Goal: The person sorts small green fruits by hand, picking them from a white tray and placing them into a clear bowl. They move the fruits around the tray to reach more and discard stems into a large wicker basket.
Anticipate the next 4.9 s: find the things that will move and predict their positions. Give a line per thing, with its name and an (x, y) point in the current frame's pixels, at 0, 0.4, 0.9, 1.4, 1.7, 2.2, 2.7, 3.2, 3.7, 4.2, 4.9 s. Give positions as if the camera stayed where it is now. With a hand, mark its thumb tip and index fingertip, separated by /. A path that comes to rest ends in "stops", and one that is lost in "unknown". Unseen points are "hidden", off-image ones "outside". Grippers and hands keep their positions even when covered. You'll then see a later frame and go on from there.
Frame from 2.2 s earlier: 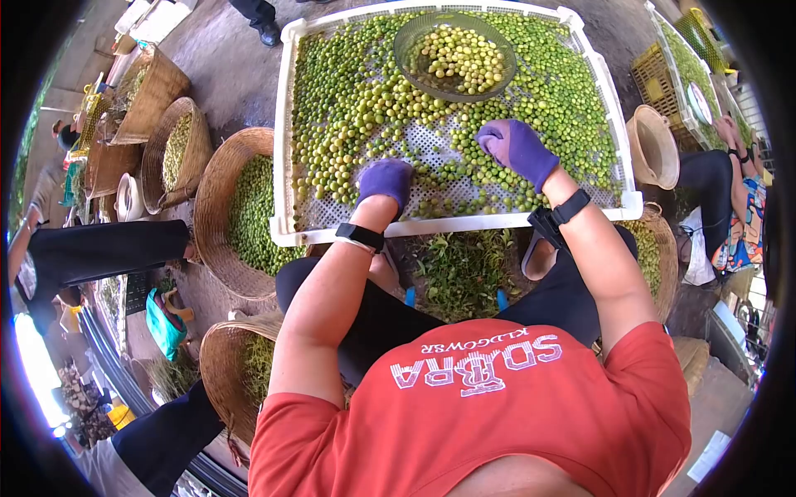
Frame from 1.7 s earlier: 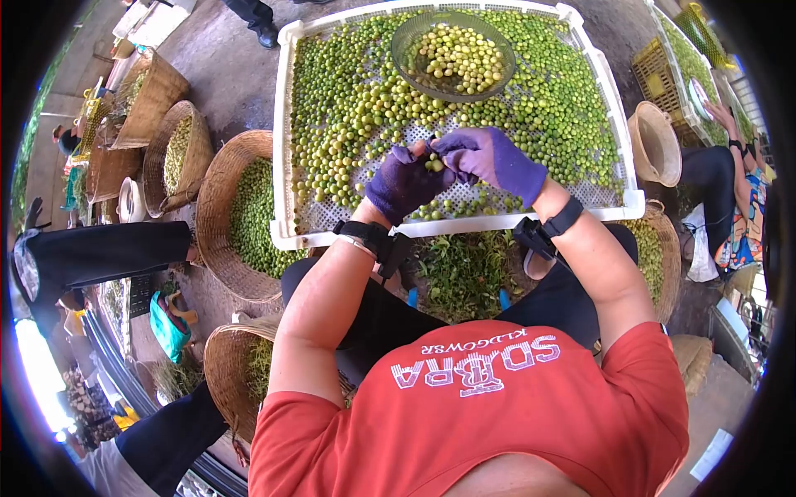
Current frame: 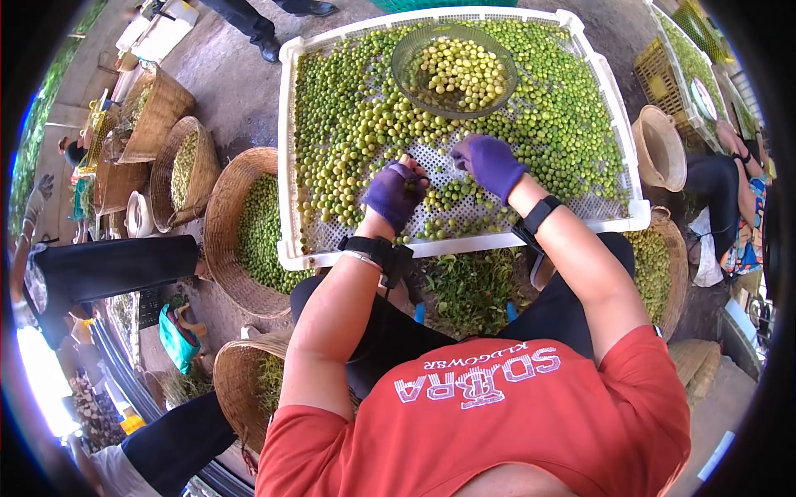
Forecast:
left hand: (405, 157)/(415, 158) (431, 201)/(436, 190) (436, 204)/(435, 201) (438, 206)/(434, 198) (441, 206)/(436, 202) (449, 184)/(456, 177) (405, 151)/(408, 155) (445, 160)/(440, 144) (452, 157)/(447, 156) (451, 170)/(451, 171) (477, 158)/(494, 148)
right hand: (460, 161)/(459, 155) (456, 163)/(455, 162) (456, 170)/(456, 170) (468, 176)/(466, 172) (469, 176)/(469, 172) (432, 185)/(431, 170) (521, 144)/(522, 144) (489, 156)/(493, 151) (479, 166)/(482, 155) (481, 148)/(486, 145) (494, 136)/(489, 139)

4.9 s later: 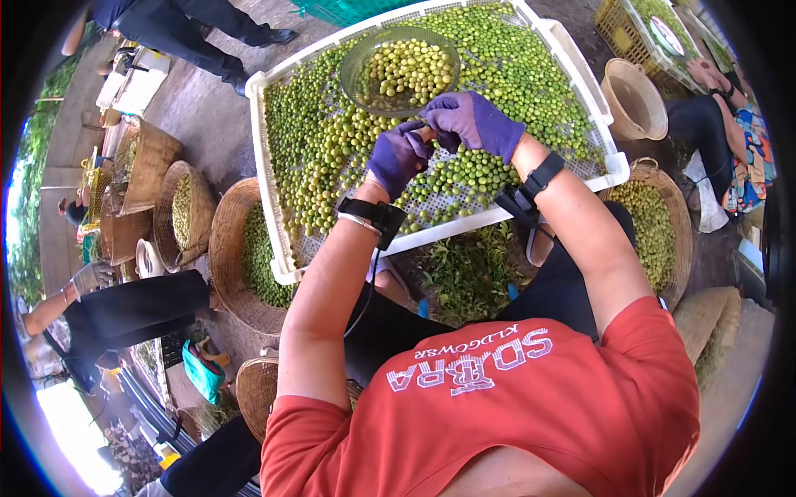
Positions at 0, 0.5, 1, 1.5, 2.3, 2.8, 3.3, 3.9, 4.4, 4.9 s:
left hand: (424, 149)/(437, 135) (403, 169)/(400, 157) (424, 165)/(415, 155) (441, 160)/(440, 158) (423, 137)/(422, 136) (421, 149)/(420, 146) (433, 145)/(436, 142) (425, 108)/(424, 113) (438, 138)/(441, 128) (432, 139)/(432, 133)
right hand: (430, 124)/(430, 128) (470, 135)/(467, 125) (464, 175)/(462, 165) (465, 126)/(465, 122) (448, 162)/(451, 151) (490, 109)/(492, 105) (490, 106)/(489, 103) (477, 127)/(480, 122) (476, 126)/(480, 122) (485, 92)/(487, 89)

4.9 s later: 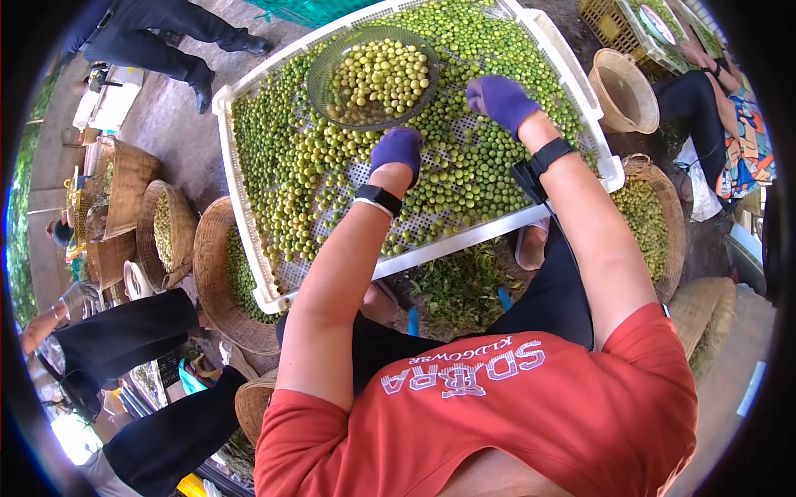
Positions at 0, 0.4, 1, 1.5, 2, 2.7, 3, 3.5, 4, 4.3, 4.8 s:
left hand: (412, 151)/(411, 144) (420, 157)/(424, 146) (422, 162)/(419, 149) (423, 140)/(424, 136) (431, 147)/(430, 141) (440, 178)/(443, 172) (426, 166)/(424, 158) (413, 152)/(408, 144) (406, 148)/(410, 143) (398, 132)/(406, 134) (371, 116)/(362, 102)
right hand: (468, 97)/(470, 94) (477, 116)/(472, 116) (437, 144)/(435, 141) (454, 110)/(453, 105) (443, 120)/(441, 117) (454, 143)/(452, 138) (453, 157)/(452, 149) (455, 140)/(454, 138) (439, 151)/(440, 139) (429, 146)/(425, 133) (438, 185)/(438, 171)

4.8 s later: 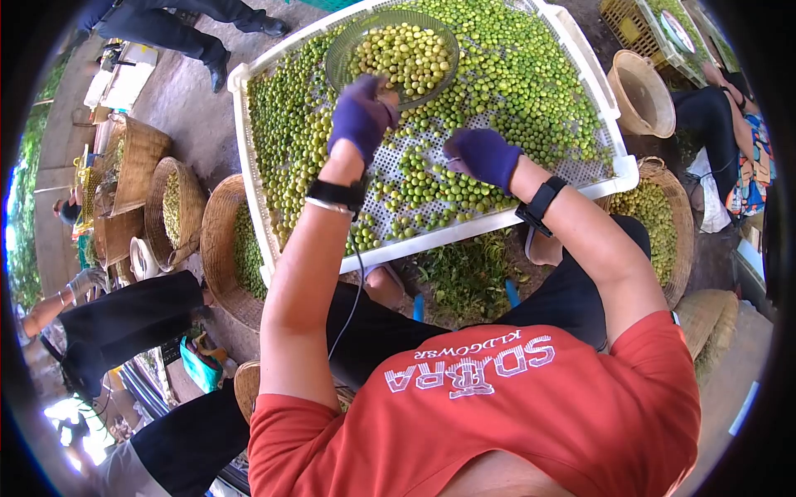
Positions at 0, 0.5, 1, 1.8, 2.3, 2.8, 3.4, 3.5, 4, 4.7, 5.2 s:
left hand: (389, 96)/(381, 83) (418, 186)/(421, 175) (412, 184)/(415, 172) (370, 75)/(363, 68) (465, 151)/(471, 133) (498, 151)/(507, 134) (496, 150)/(494, 143) (497, 147)/(492, 143) (504, 100)/(506, 76) (482, 101)/(487, 78) (488, 103)/(496, 93)
right hand: (454, 170)/(454, 156) (441, 167)/(442, 158) (439, 169)/(438, 161) (473, 111)/(475, 102) (515, 129)/(516, 120) (534, 125)/(537, 118) (555, 109)/(556, 110) (554, 115)/(555, 116) (552, 115)/(552, 111) (542, 114)/(546, 111) (545, 101)/(546, 99)

